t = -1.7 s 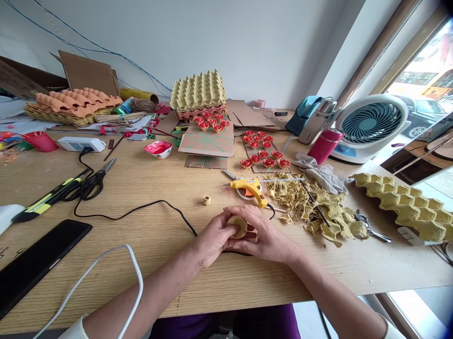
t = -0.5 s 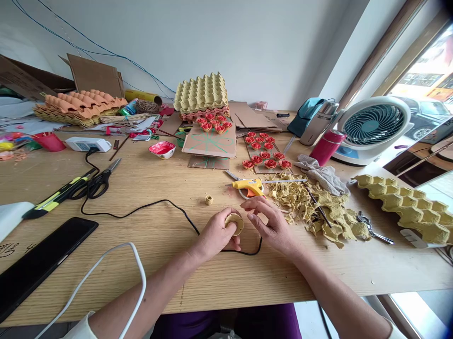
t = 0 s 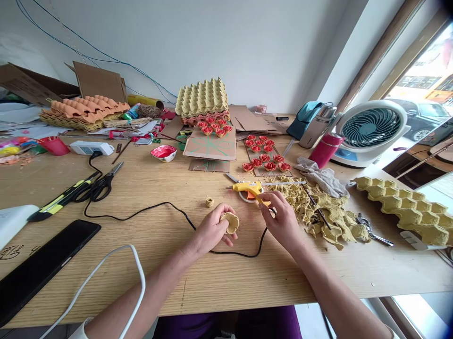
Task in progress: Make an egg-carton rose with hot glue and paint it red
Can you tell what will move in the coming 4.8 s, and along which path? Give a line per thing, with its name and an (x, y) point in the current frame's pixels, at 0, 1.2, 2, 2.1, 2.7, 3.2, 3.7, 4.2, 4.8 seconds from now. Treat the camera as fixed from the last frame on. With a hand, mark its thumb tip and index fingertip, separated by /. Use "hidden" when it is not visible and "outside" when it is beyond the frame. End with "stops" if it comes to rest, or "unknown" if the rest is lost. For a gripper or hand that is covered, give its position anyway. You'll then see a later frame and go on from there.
yellow hot glue gun: (253, 189) (254, 190) (270, 174) (273, 172) (278, 176) (278, 180) (269, 187) (256, 199) (265, 195)
left hand: (230, 224)/(233, 216) (234, 234)/(233, 211) (227, 230)/(237, 207) (227, 231)/(237, 206) (224, 221)/(230, 196) (211, 208)/(211, 193) (213, 201)/(213, 197) (214, 196)/(214, 189) (216, 200)/(216, 192)
right hand: (261, 203)/(256, 200) (257, 205)/(257, 194) (275, 193)/(270, 190) (276, 194)/(272, 189) (279, 197)/(272, 185) (281, 200)/(274, 196) (271, 207)/(263, 202) (267, 203)/(249, 214) (275, 204)/(256, 209)

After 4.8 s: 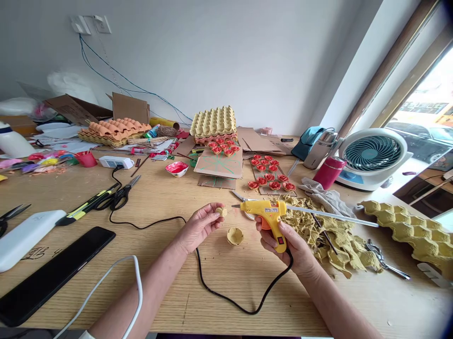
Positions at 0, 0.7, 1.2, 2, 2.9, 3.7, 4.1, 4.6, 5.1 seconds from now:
yellow hot glue gun: (268, 213) (265, 217) (263, 219) stops
right hand: (278, 222)/(260, 227) (275, 222)/(254, 231) (271, 225)/(252, 235) (270, 226)/(252, 238) (270, 226)/(252, 237) (268, 226)/(254, 238) (268, 227)/(255, 243) stops

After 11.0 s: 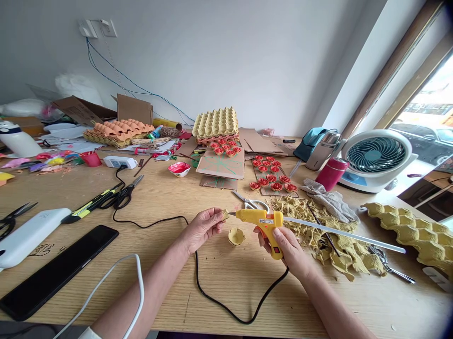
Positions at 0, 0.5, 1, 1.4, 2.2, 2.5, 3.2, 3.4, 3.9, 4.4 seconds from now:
small rolled egg-carton bud: (224, 215) (205, 198) (176, 184) (206, 197) (236, 227) (245, 221) (238, 237) stops
yellow hot glue gun: (266, 221) (269, 213) (268, 207) (257, 205) stops
left hand: (224, 215)/(223, 215) (205, 197)/(205, 199) (175, 186)/(175, 185) (205, 199)/(205, 192) (239, 234)/(239, 224) (239, 238)/(237, 220) (237, 252)/(243, 233) (237, 252)/(242, 236) stops
right hand: (272, 229)/(257, 238) (277, 219)/(259, 229) (264, 214)/(270, 218) (257, 211)/(266, 217) (241, 232)/(233, 225) (250, 224)/(244, 215) (245, 239)/(236, 233) (243, 241)/(236, 236) (243, 241)/(236, 238) (241, 242)/(235, 240)

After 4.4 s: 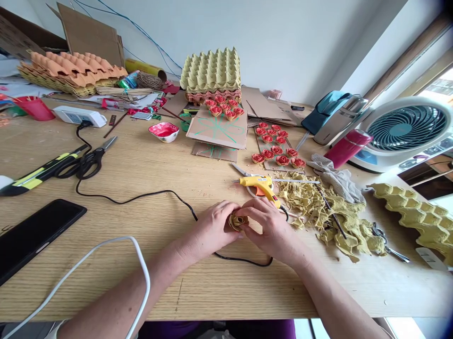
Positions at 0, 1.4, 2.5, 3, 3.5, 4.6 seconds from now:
left hand: (236, 231)/(242, 217) (238, 235)/(243, 215) (237, 233)/(241, 214) (224, 229)/(245, 211) (231, 231)/(242, 213) (235, 230)/(239, 218)
right hand: (242, 223)/(235, 221) (245, 217)/(236, 213) (255, 220)/(243, 212) unknown

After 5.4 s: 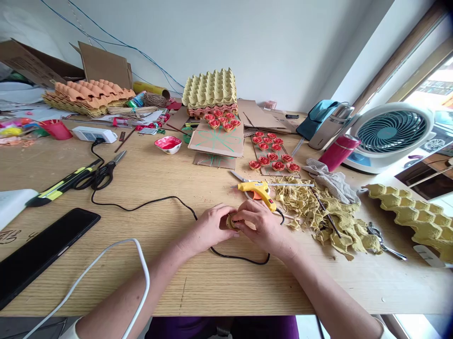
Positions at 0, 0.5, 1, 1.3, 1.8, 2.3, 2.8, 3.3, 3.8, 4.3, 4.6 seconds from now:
thin dark paintbrush: (326, 214) (326, 214) (326, 214) (331, 213) (339, 212) (282, 204) (240, 202) outside (345, 173) (410, 225) (311, 207)
left hand: (235, 233)/(239, 218) (233, 231)/(239, 218) (232, 225)/(235, 210) (232, 225)/(234, 207) (231, 227)/(235, 208) (240, 217)/(240, 220) (249, 236)/(238, 245) (238, 221)/(238, 202) (387, 265)/(354, 246) (315, 263)/(307, 267) (340, 272)/(315, 262)
right hand: (236, 222)/(233, 225) (235, 222)/(232, 223) (284, 204)/(275, 201) (323, 196)/(321, 197) (329, 189)/(330, 186) (286, 201)/(284, 201) (247, 210)/(233, 203) outside (340, 173)/(327, 171) (391, 213)/(372, 202) (301, 235)/(291, 205)

